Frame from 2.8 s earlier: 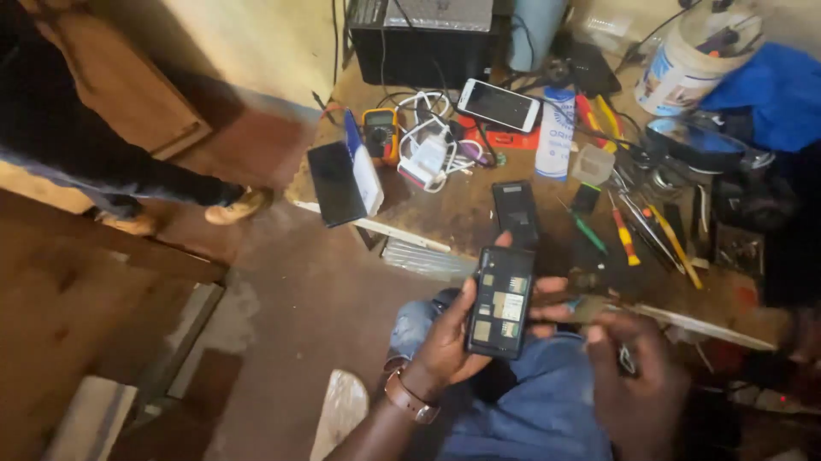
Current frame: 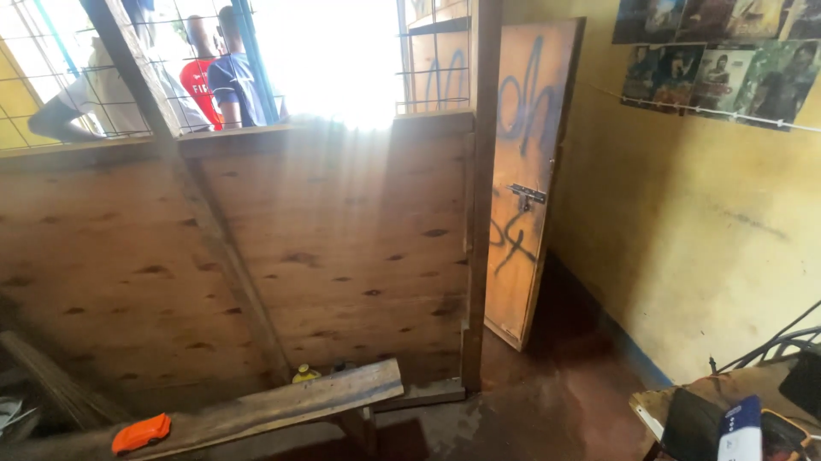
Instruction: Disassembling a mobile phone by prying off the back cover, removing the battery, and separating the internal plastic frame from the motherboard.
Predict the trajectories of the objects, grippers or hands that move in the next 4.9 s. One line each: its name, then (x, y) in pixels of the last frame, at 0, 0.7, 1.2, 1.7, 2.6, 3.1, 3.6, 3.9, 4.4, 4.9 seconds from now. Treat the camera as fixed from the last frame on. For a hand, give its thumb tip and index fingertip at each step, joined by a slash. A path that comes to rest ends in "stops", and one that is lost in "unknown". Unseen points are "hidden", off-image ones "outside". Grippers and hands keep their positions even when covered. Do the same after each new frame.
left hand: (516, 434)/(496, 386) outside outside outside outside outside outside outside outside outside

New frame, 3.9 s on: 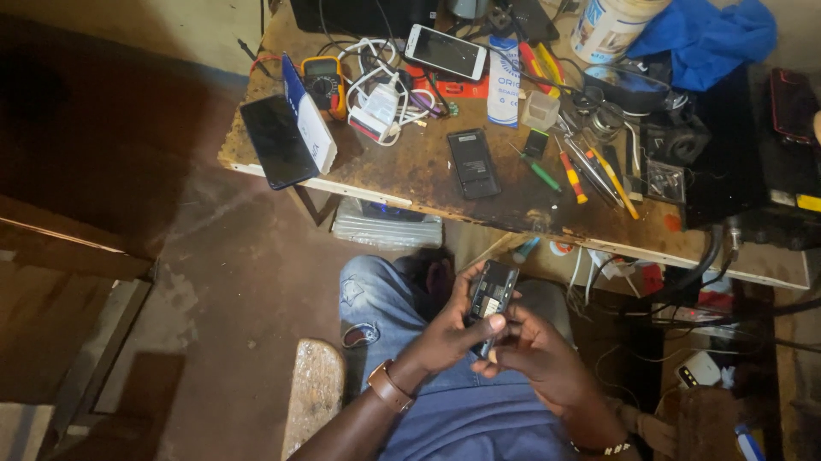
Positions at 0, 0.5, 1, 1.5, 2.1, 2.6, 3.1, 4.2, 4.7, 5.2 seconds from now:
black phone with its back cover off: (491, 307) (487, 304) (491, 237) (473, 227) (476, 221) (464, 221) (467, 224) (477, 230) stops
left hand: (499, 318)/(490, 262) (495, 311)/(484, 262) (499, 239)/(486, 200) (479, 228)/(465, 194) (454, 216)/(467, 180) (463, 223)/(451, 173) (468, 233)/(457, 172) (480, 246)/(466, 181) stops
right hand: (485, 351)/(481, 316) (484, 342)/(486, 323) (491, 278)/(490, 255) (473, 257)/(473, 239) (498, 252)/(491, 241) (489, 271)/(486, 241) (484, 278)/(486, 241) (492, 284)/(488, 243) (487, 277)/(488, 262) (486, 275)/(487, 256)

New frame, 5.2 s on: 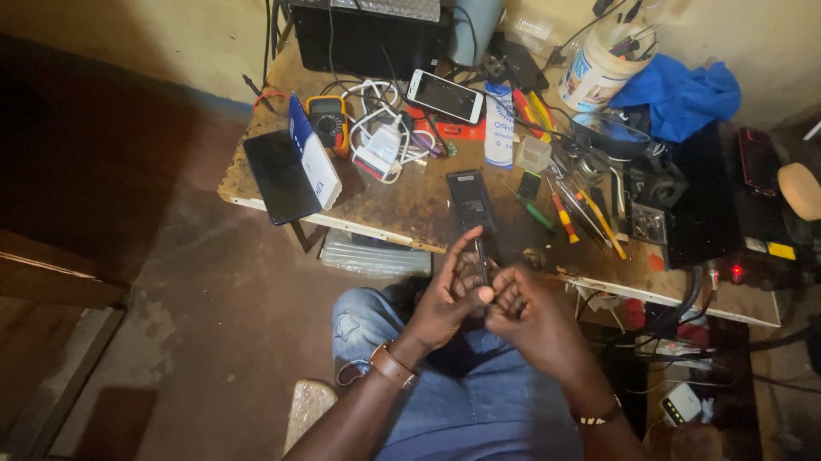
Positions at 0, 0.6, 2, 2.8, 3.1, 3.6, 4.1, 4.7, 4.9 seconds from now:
left hand: (488, 292)/(476, 229) (496, 328)/(484, 230) (502, 334)/(494, 240) (496, 316)/(478, 232) (494, 313)/(468, 229) (496, 313)/(463, 225) (492, 313)/(463, 224) (495, 309)/(472, 226) (489, 311)/(471, 225)

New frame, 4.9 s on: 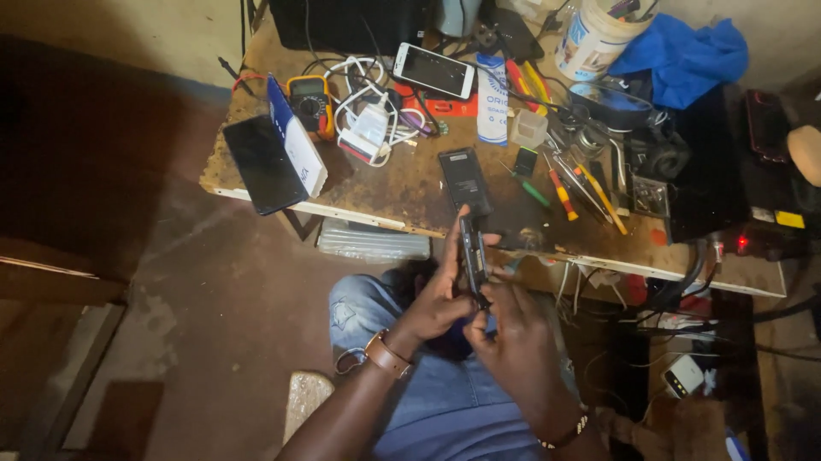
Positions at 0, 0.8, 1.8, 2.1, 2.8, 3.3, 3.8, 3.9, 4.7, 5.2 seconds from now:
left hand: (483, 297)/(462, 208) (494, 308)/(469, 210) (488, 312)/(473, 210) (489, 320)/(480, 217) (495, 313)/(475, 217) (489, 302)/(466, 216) (486, 300)/(464, 211) (486, 300)/(463, 210) (485, 301)/(463, 216) (493, 306)/(473, 217)
right hand: (486, 317)/(484, 291) (489, 288)/(489, 270) (491, 291)/(497, 275) (482, 289)/(495, 271) (481, 287)/(489, 272) (487, 281)/(488, 267) (481, 277)/(486, 259) (480, 281)/(484, 258) (486, 278)/(481, 261) (484, 263)/(486, 256)

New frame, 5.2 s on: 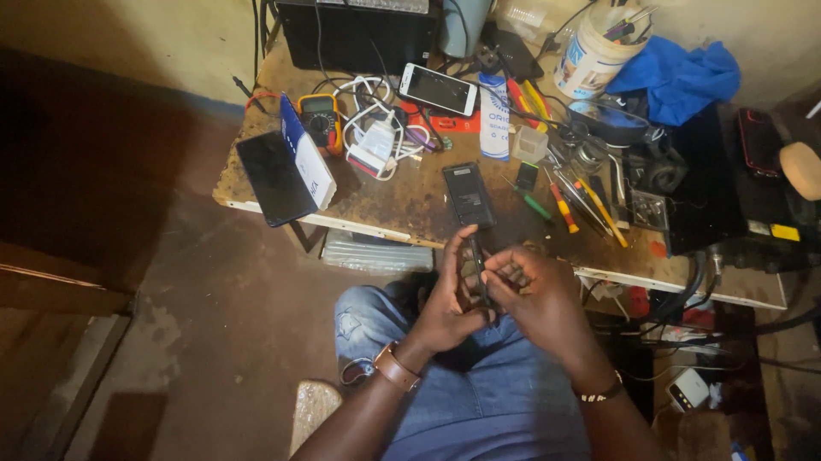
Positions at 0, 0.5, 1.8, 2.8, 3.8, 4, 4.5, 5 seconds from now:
black phone with its back cover off: (477, 278) (483, 284) (464, 284) (449, 281) (468, 297) (471, 299) (454, 272) (493, 296)
left hand: (497, 314)/(477, 228) (491, 322)/(481, 234) (448, 264)/(452, 239) (464, 262)/(448, 240) (494, 294)/(483, 250) (495, 296)/(488, 253) (449, 260)/(441, 245) (496, 328)/(503, 267)
right hand: (488, 273)/(490, 266) (494, 286)/(500, 284) (473, 318)/(469, 304) (466, 327)/(463, 300) (470, 339)/(461, 320) (471, 341)/(466, 327) (475, 315)/(474, 282) (509, 288)/(506, 249)

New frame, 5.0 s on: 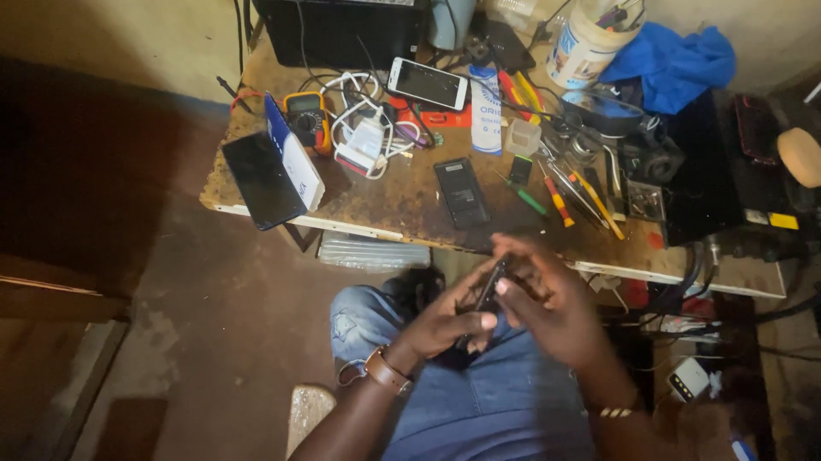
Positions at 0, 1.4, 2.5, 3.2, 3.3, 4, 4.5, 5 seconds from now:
black phone with its back cover off: (488, 295) (476, 271) (484, 293) (475, 318) (477, 321) (467, 322) (463, 325) (465, 329)
left hand: (491, 326)/(498, 264) (492, 303)/(482, 236) (487, 298)/(487, 241) (478, 299)/(484, 272) (481, 304)/(484, 270) (472, 302)/(480, 270) stops
right hand: (503, 286)/(500, 246) (496, 261)/(498, 245) (496, 286)/(503, 258) (495, 289)/(487, 271) (497, 287)/(492, 274) (488, 291)/(485, 279) (495, 287)/(478, 289) (494, 295)/(475, 292)

